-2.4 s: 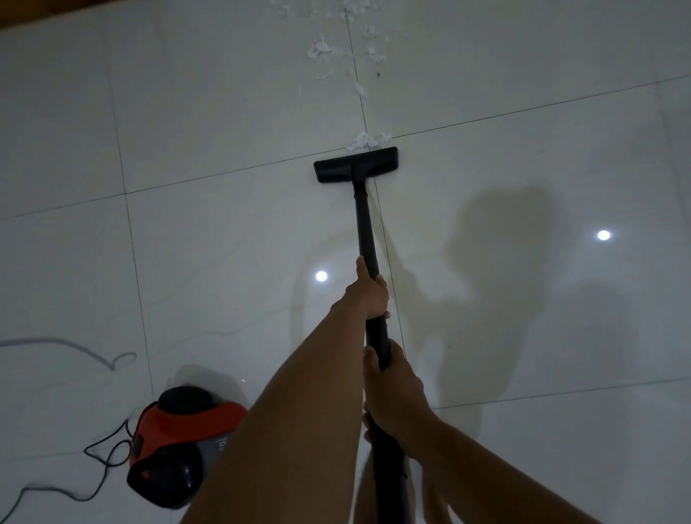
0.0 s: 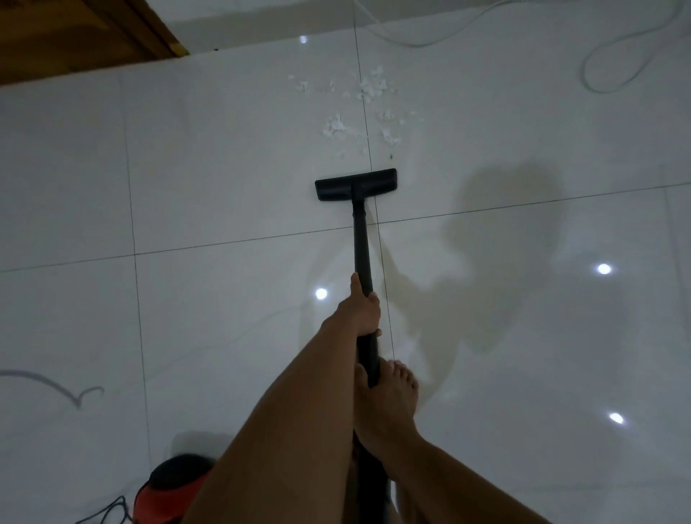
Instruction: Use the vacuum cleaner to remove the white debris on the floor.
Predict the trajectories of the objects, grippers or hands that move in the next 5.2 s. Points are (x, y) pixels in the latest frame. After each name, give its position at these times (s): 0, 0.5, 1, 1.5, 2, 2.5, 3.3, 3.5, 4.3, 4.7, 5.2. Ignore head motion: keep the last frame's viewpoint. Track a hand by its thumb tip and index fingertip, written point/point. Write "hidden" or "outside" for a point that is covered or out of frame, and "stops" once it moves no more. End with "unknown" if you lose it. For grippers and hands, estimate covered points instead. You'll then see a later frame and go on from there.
black vacuum wand with hose and floor nozzle: (365, 281) (360, 253) (351, 227) (345, 205) (351, 226) (386, 286) (406, 214) (413, 202) (403, 151) (394, 131) (384, 121)
left hand: (373, 294)/(353, 271) (370, 265)/(350, 246) (358, 238)/(339, 220) (354, 219)/(335, 201) (360, 236)/(341, 218) (394, 299)/(371, 280) (414, 233)/(391, 213) (420, 222)/(396, 205) (410, 165)/(387, 153) (399, 143)/(378, 133) (390, 138)/(368, 127)
right hand: (374, 361)/(391, 345) (359, 331)/(368, 324) (340, 296)/(353, 284) (328, 264)/(336, 274) (347, 300)/(351, 297) (378, 371)/(371, 381) (393, 284)/(394, 289) (399, 256)/(401, 267) (405, 205)/(408, 209) (389, 186)/(399, 190) (375, 169)/(388, 167)

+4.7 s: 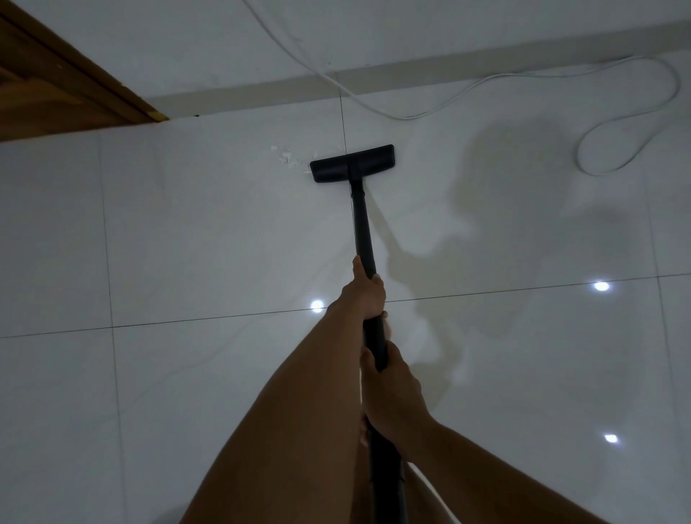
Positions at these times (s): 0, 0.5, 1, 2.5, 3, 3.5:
black vacuum wand with hose and floor nozzle: (368, 266) (359, 251) (352, 277) (303, 326) (266, 266) (244, 219)
left hand: (375, 274)/(355, 254) (366, 262)/(345, 241) (362, 286)/(342, 263) unknown
right hand: (358, 347)/(373, 333) (343, 328)/(361, 307) (330, 355)/(351, 342) (306, 374)/(322, 366) (242, 341)/(257, 350) (217, 286)/(238, 285)

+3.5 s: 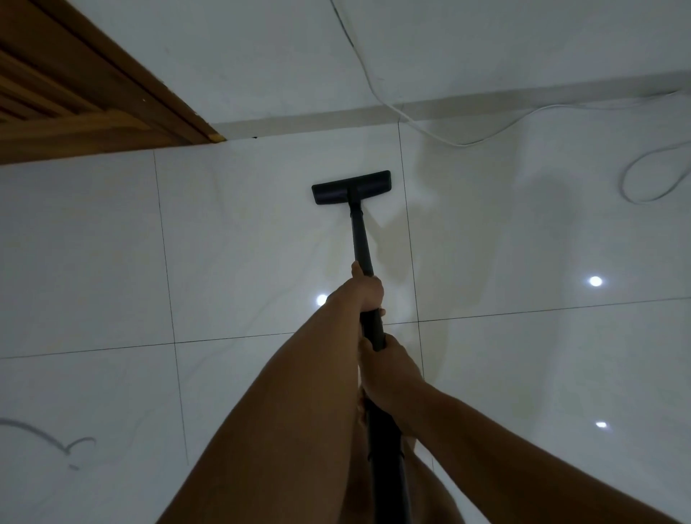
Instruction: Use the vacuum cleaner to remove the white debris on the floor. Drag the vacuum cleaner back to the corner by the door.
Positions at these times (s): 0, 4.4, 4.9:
black vacuum wand with hose and floor nozzle: (365, 269) outside outside
left hand: (373, 280)/(354, 258) outside outside
right hand: (364, 340)/(370, 333) outside outside

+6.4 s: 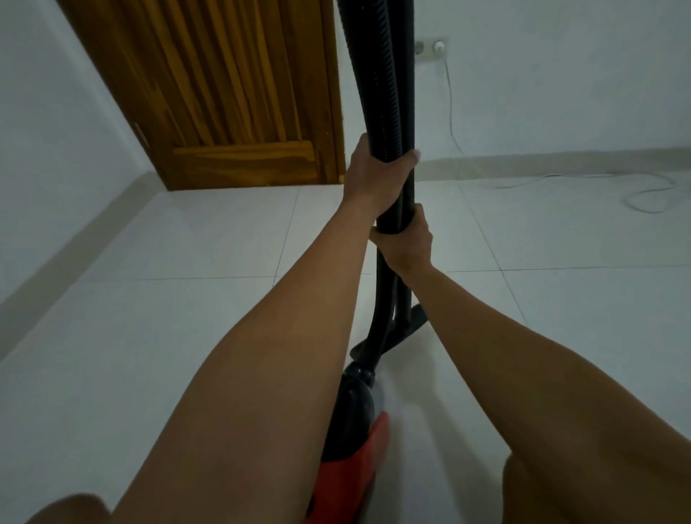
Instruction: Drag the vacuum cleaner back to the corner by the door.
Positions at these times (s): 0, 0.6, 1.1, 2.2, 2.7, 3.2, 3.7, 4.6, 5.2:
black vacuum wand with hose and floor nozzle: (396, 173) (374, 194) (362, 201) outside outside outside outside (104, 33) (123, 100)
red and black vacuum cleaner body: (350, 443) (350, 443) (350, 443) (295, 250) (193, 4) outside (111, 21) (105, 127) (127, 181)
left hand: (420, 154)/(391, 138) (299, 504)/(289, 402) (303, 509)/(295, 402) (300, 177)/(296, 195) outside outside outside (106, 110)/(102, 112) (125, 164)/(124, 170)
right hand: (368, 229)/(394, 214) (353, 235)/(374, 215) (341, 237)/(362, 217) outside outside outside outside (104, 45)/(110, 37) (121, 109)/(127, 102)

